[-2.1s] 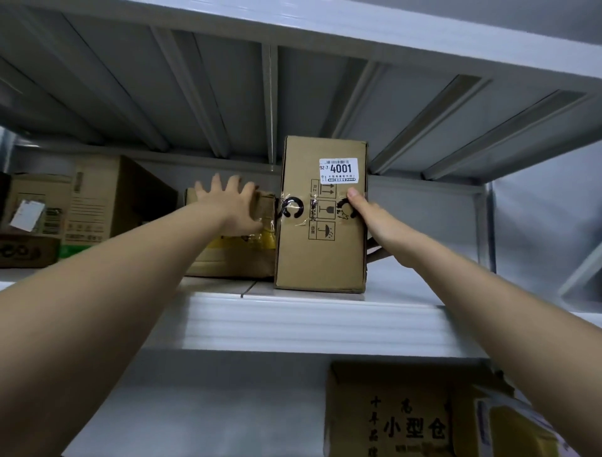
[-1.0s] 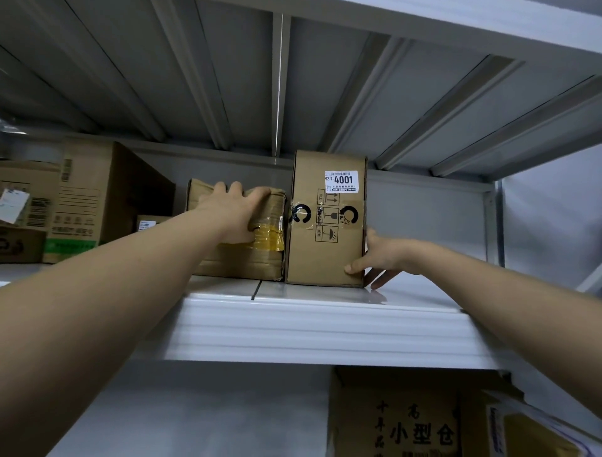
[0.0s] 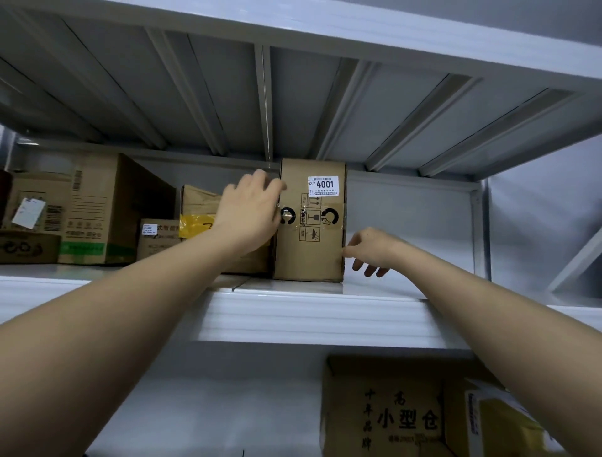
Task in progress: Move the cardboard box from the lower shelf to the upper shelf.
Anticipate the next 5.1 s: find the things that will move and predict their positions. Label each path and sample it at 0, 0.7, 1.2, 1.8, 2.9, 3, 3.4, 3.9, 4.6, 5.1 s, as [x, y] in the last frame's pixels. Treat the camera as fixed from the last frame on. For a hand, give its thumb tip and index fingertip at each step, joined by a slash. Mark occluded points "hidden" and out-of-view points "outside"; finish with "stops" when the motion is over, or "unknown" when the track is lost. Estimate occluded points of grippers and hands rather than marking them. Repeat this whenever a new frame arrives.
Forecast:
left hand: [279, 202]/[282, 180] [387, 252]/[391, 246] [455, 434]/[456, 400] outside outside outside outside/[526, 450] outside/[516, 445] outside outside
right hand: [341, 250]/[346, 255] [438, 250]/[412, 258] [529, 422]/[492, 402] outside outside outside outside outside outside outside

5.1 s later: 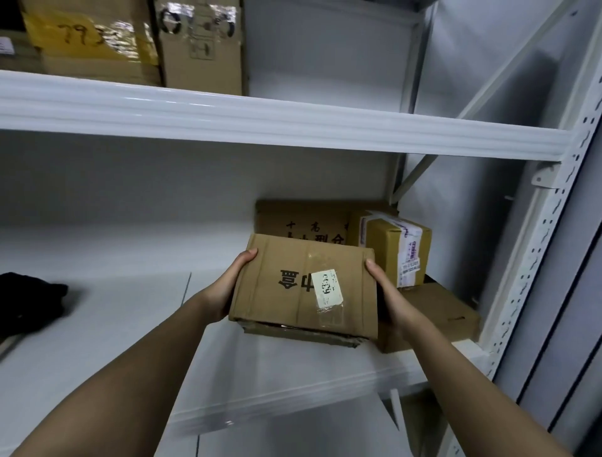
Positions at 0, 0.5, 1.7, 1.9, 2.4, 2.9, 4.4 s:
brown box with handwritten sticker: [306, 287] [240, 283] [547, 271] outside outside outside [310, 18]
left hand: [254, 249]/[269, 270] [199, 256]/[200, 258] [508, 304]/[468, 254] [601, 291]/[519, 225] [601, 22]/[502, 8] outside [283, 74]/[264, 52]
right hand: [363, 259]/[353, 261] [298, 275]/[323, 273] outside outside outside outside [331, 51]/[337, 66]

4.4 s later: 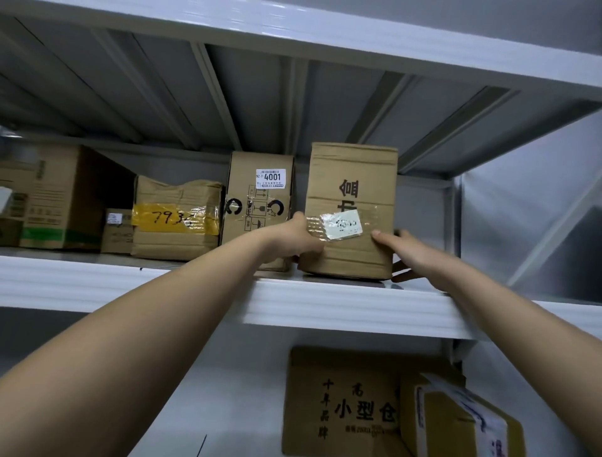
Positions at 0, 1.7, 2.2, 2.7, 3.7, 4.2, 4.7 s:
brown box with handwritten sticker: [350, 211] hidden [323, 229] [321, 229] [323, 223] stops
left hand: [325, 249]/[310, 228] [288, 185]/[285, 147] [286, 185]/[283, 148] [287, 184]/[284, 147] [326, 235]/[330, 213] [338, 243]/[329, 254] [360, 350]/[367, 300]

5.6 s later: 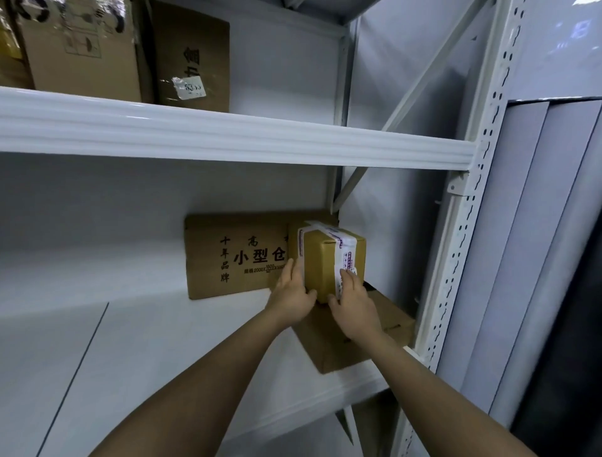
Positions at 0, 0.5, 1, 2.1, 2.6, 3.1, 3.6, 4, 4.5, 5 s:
small yellow box with white and purple tape: [326, 261] [329, 262] [332, 264] [301, 266] [372, 241] [493, 204] [493, 54] outside [244, 10] [204, 33]
left hand: [314, 285]/[298, 252] [338, 266]/[308, 250] [344, 260]/[314, 252] [276, 271]/[252, 238] [337, 233]/[312, 194] [471, 200]/[429, 163] [427, 32]/[414, 32] outside outside [178, 34]/[153, 29]
right hand: [328, 290]/[342, 265] [354, 262]/[378, 249] [350, 267]/[360, 265] [311, 262]/[328, 249] [421, 235]/[432, 212] outside outside outside [285, 10]/outside [227, 28]/[248, 39]

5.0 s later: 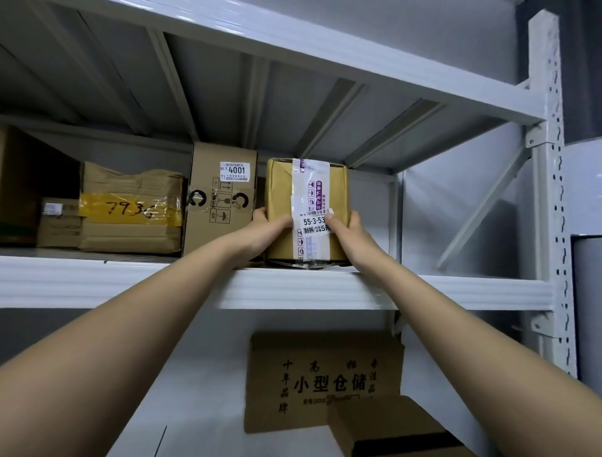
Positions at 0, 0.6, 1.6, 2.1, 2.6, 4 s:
small yellow box with white and purple tape: [307, 212] [300, 213] [291, 217] stops
flat cardboard box with black tape: [395, 432] [395, 432] [395, 432] [395, 432] [395, 432] outside
left hand: [292, 217]/[271, 209] [284, 224]/[261, 219] [257, 245]/[257, 251] [268, 229]/[264, 234] [343, 329]/[351, 298] outside
right hand: [324, 210]/[334, 210] [322, 220]/[328, 227] [322, 253]/[312, 251] [336, 236]/[332, 243] [381, 306]/[372, 287] outside

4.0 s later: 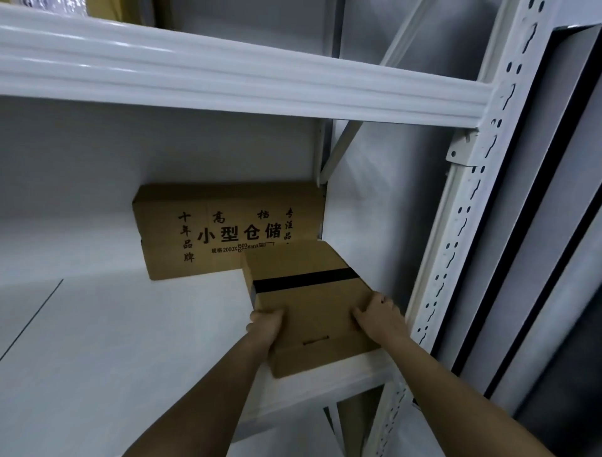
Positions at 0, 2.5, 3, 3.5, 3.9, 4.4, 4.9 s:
flat cardboard box with black tape: [310, 302] hidden hidden hidden hidden hidden outside

